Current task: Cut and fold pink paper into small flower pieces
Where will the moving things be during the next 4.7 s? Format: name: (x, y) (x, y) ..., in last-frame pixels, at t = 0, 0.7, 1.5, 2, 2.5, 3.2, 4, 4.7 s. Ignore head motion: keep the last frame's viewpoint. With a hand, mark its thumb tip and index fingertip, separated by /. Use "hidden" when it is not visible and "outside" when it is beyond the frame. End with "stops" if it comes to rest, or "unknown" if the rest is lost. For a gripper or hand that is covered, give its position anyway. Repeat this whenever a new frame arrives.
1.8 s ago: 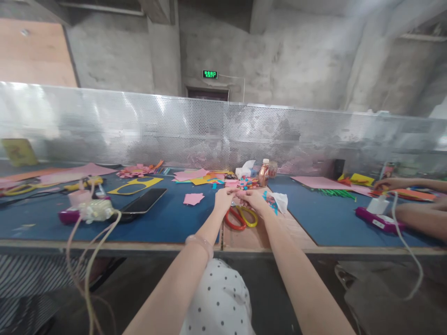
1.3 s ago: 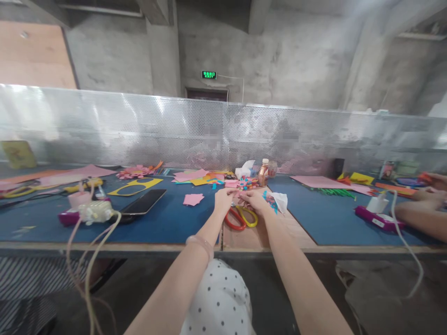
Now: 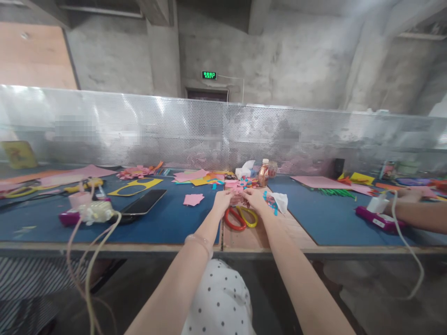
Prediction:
left hand: (238, 190)/(240, 194) (238, 191)/(241, 190) (238, 192)/(239, 188) stops
right hand: (238, 191)/(241, 198) (241, 188)/(240, 191) (241, 191)/(237, 187) (239, 193)/(236, 192) (240, 195)/(235, 193) (238, 194)/(236, 190) (239, 191)/(237, 192) (240, 192)/(238, 193)

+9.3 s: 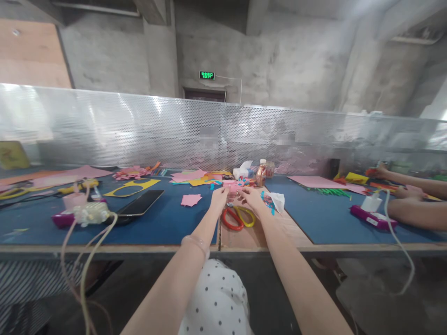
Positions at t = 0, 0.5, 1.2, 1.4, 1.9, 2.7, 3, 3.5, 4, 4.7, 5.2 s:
left hand: (230, 185)/(235, 190) (235, 188)/(237, 191) (229, 189)/(231, 187) (231, 189)/(231, 187) (230, 189)/(230, 188) (230, 185)/(227, 186) (232, 188)/(231, 186) (233, 188)/(229, 185) (235, 189)/(233, 190) (236, 190)/(235, 187) (240, 192)/(239, 185)
right hand: (237, 191)/(238, 194) (239, 187)/(236, 191) (238, 192)/(237, 188) (238, 192)/(237, 190) (238, 193)/(236, 194) (237, 195)/(230, 188) (240, 190)/(235, 190) (235, 191)/(235, 195) (239, 191)/(237, 195) (239, 192)/(238, 195) (241, 190)/(239, 192)

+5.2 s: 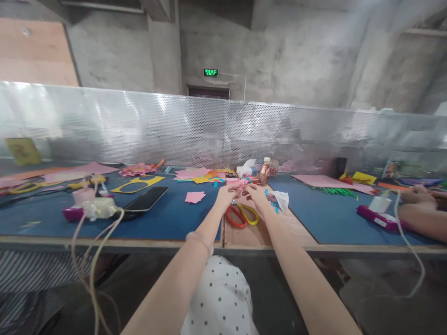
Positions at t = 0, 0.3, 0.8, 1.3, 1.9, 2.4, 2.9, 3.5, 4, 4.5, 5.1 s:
left hand: (244, 190)/(243, 183) (241, 189)/(242, 184) (240, 191)/(241, 187) (239, 190)/(235, 184) (240, 188)/(236, 186) (238, 189)/(232, 183) (241, 186)/(236, 183) (240, 184)/(239, 174) unknown
right hand: (245, 188)/(243, 190) (245, 185)/(243, 189) (242, 190)/(242, 194) (243, 190)/(243, 193) (242, 191)/(243, 195) (241, 188)/(240, 190) (241, 185)/(239, 184) (240, 183)/(238, 178) (237, 188)/(234, 177) (243, 182)/(241, 179) (242, 181)/(239, 176)

